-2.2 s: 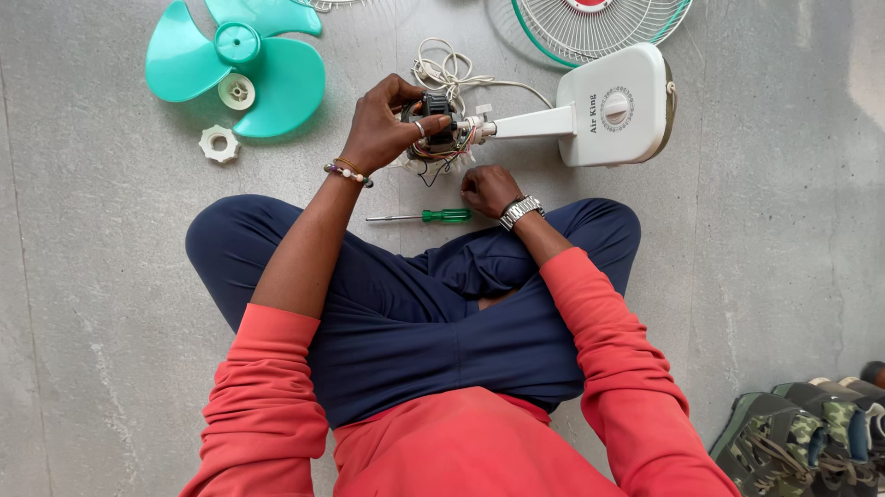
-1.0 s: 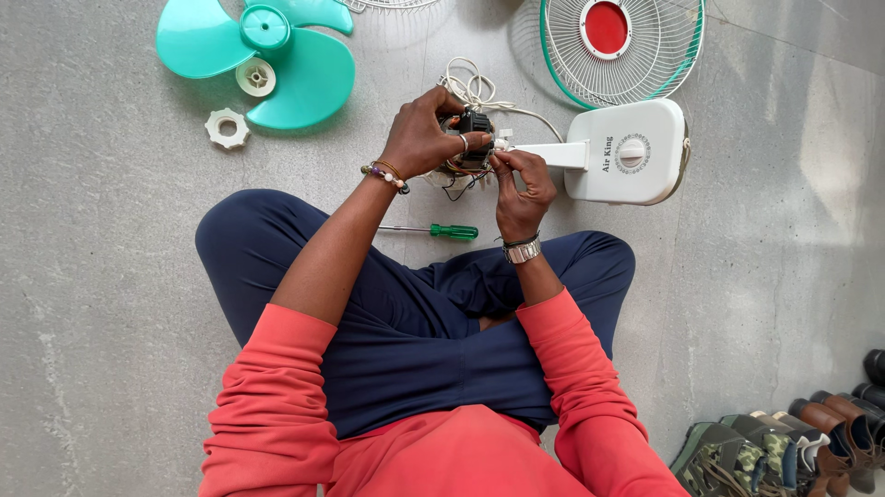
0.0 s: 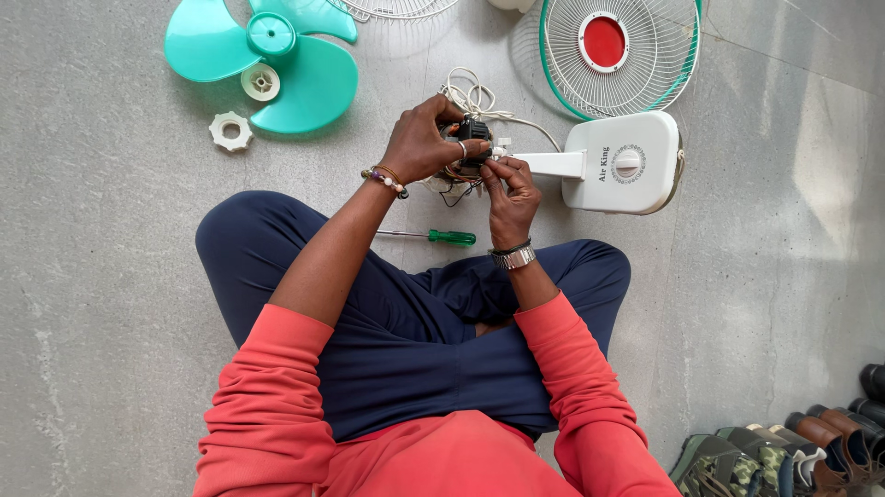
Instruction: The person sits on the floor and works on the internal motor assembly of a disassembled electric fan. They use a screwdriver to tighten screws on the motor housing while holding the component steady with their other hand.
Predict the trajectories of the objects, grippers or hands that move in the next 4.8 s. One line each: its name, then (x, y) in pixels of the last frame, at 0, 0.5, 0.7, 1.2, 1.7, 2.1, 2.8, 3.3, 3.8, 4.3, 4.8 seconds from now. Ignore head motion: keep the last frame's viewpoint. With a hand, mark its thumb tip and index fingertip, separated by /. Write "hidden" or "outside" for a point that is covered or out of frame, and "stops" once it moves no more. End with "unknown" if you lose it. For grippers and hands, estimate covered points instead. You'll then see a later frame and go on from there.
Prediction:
white Air King fan body with exposed motor: (553, 164) (554, 164) (551, 166) (549, 169) (553, 175) (566, 176) (572, 183) (556, 177) (546, 170) (589, 154) (567, 138)
left hand: (487, 152)/(458, 122) (484, 153)/(458, 123) (484, 154)/(456, 124) (483, 152)/(454, 128) (478, 152)/(451, 130) (474, 155)/(453, 132) (475, 166)/(457, 142) (474, 165)/(450, 140) (473, 168)/(447, 139) (471, 175)/(449, 142) (478, 190)/(456, 156)
right hand: (481, 170)/(485, 161) (487, 168)/(490, 161) (482, 169)/(485, 164) (508, 176)/(508, 181) (465, 212)/(467, 194) (464, 220)/(454, 220) (455, 228)/(459, 221) (475, 232)/(476, 232) (495, 236)/(488, 230) (510, 130)/(509, 121) (486, 128)/(483, 111)

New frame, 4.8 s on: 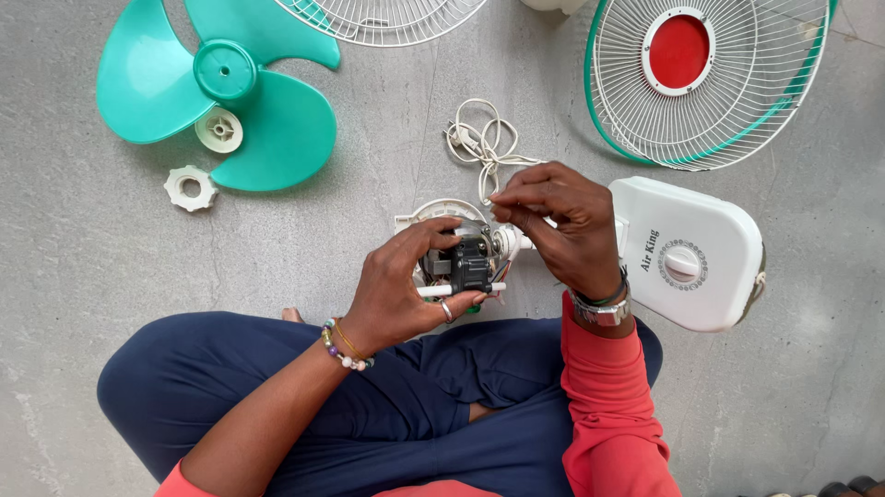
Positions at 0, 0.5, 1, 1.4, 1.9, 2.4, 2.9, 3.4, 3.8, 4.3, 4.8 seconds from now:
white Air King fan body with exposed motor: (619, 246) (612, 227) (602, 224) (590, 224) (582, 228) stops
left hand: (478, 302)/(454, 246) (475, 314)/(451, 253) (474, 317)/(453, 256) (472, 320)/(451, 259) (474, 321)/(450, 259) (473, 320)/(451, 258) (472, 320)/(450, 257) (473, 320)/(448, 254) (472, 318)/(448, 253) stops
right hand: (500, 212)/(497, 195) (500, 235)/(509, 220) (492, 239)/(491, 225) (479, 252)/(479, 236) (470, 276)/(465, 257) (467, 273)/(459, 255) (465, 273)/(457, 255) (461, 271)/(459, 255) (465, 256)/(462, 247) (456, 263)/(462, 253) (451, 262)/(463, 248)

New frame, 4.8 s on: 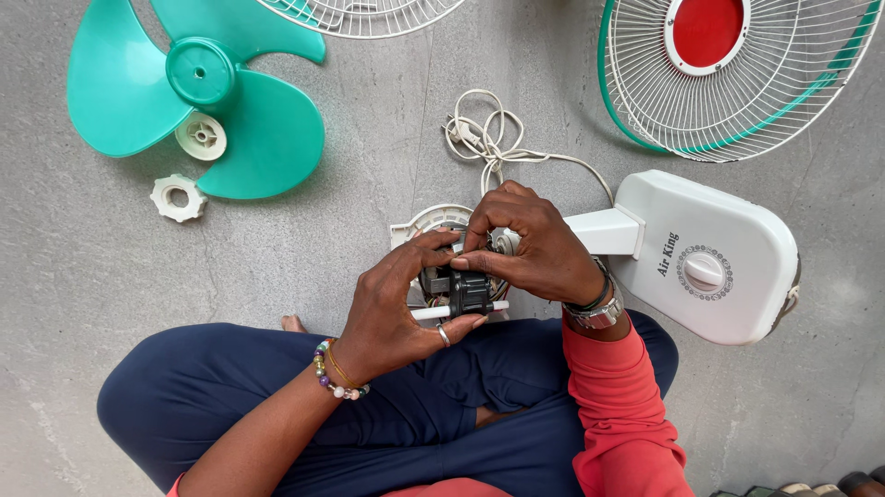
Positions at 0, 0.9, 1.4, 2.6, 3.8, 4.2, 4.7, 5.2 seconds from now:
white Air King fan body with exposed motor: (600, 232) (614, 291) (613, 301) (603, 239) (613, 242) (704, 245) (624, 246) (620, 244)
green-handled screwdriver: hidden (443, 337) (436, 278) (583, 494) (593, 486) (564, 484) (617, 478) (608, 447)
left hand: (479, 323)/(455, 250) (486, 309)/(463, 250) (485, 290)/(454, 232) (504, 211)/(468, 156) stops
right hand: (460, 267)/(473, 252) (506, 373)/(514, 364) (475, 284)/(479, 266) (611, 464)/(665, 480) (638, 457)/(689, 478) (597, 456)/(636, 474) (681, 453)/(751, 475) (672, 424)/(743, 439)

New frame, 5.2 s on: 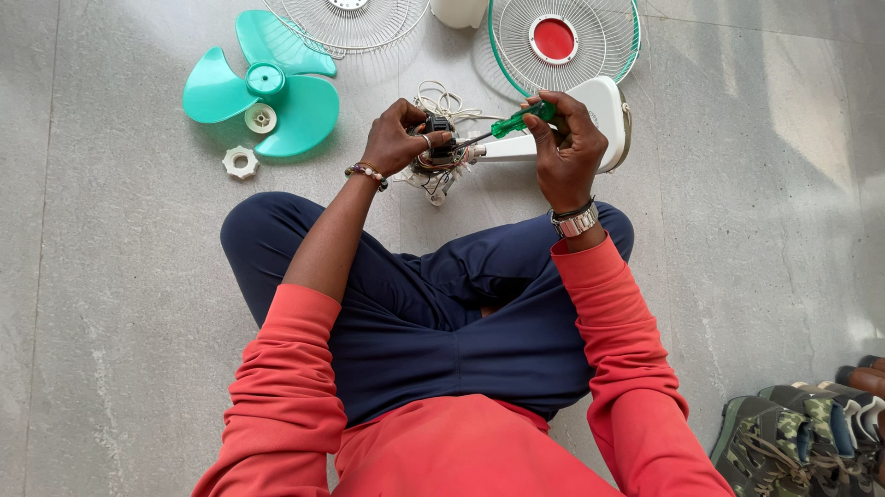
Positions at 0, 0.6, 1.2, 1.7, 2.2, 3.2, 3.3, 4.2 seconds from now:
white Air King fan body with exposed motor: (514, 146) (504, 148) (513, 141) (518, 131) (536, 129) (539, 121) (535, 121) (514, 134)
green-handled screwdriver: (501, 128) (487, 117) (477, 119) (469, 125) (475, 115) (474, 113) (474, 115) (478, 122)
right hand: (526, 117)/(542, 93) (508, 105)/(516, 72) (474, 110)/(503, 89) (465, 138)/(489, 110) (492, 122)/(499, 88) (505, 113)/(505, 92) (499, 117)/(506, 95) (486, 140)/(513, 110)

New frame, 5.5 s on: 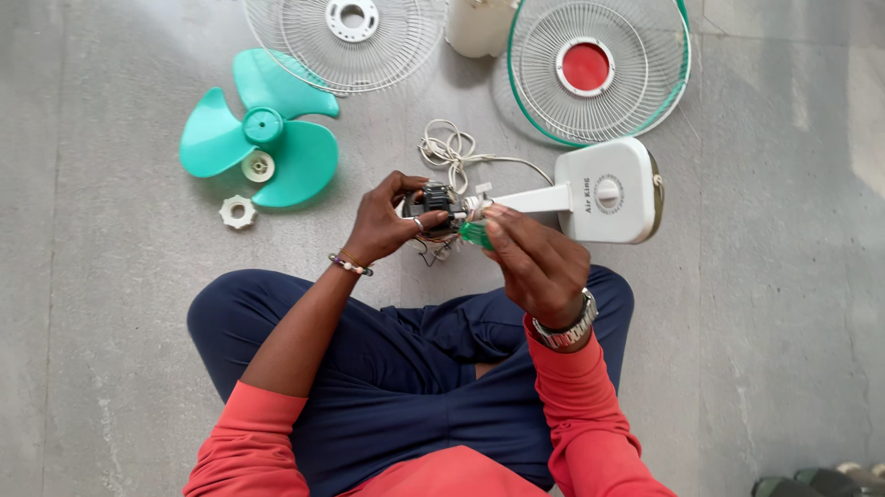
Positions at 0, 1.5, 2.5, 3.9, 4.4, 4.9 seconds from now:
right hand: (481, 242)/(489, 226) (475, 254)/(499, 224) (480, 254)/(497, 226) (486, 249)/(512, 226) (487, 246)/(510, 229) (483, 245)/(498, 229)

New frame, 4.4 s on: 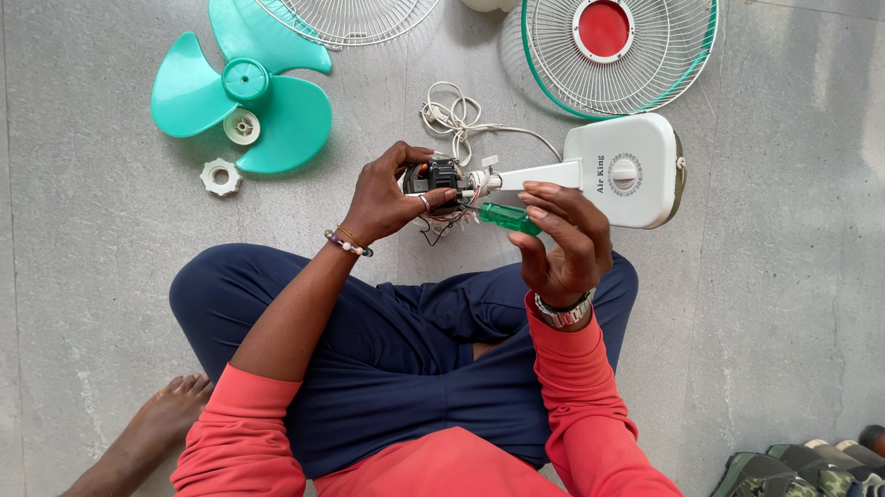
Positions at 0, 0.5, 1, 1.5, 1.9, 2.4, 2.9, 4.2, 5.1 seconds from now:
white Air King fan body with exposed motor: (542, 175) (545, 179) (559, 175) (571, 178) (569, 171) (574, 164) (580, 164) (579, 167) (568, 168)
left hand: (451, 198)/(427, 164) (451, 199)/(428, 162) (452, 191)/(429, 157) (457, 192)/(434, 156) (456, 189)/(434, 153) (458, 181)/(435, 145) stops
right hand: (511, 230)/(538, 213) (505, 229)/(525, 212) (506, 212)/(521, 199) (496, 224)/(534, 207) (508, 218)/(543, 200) (510, 197)/(521, 180) (497, 210)/(534, 190) (524, 202)/(532, 187) (507, 197)/(512, 180)

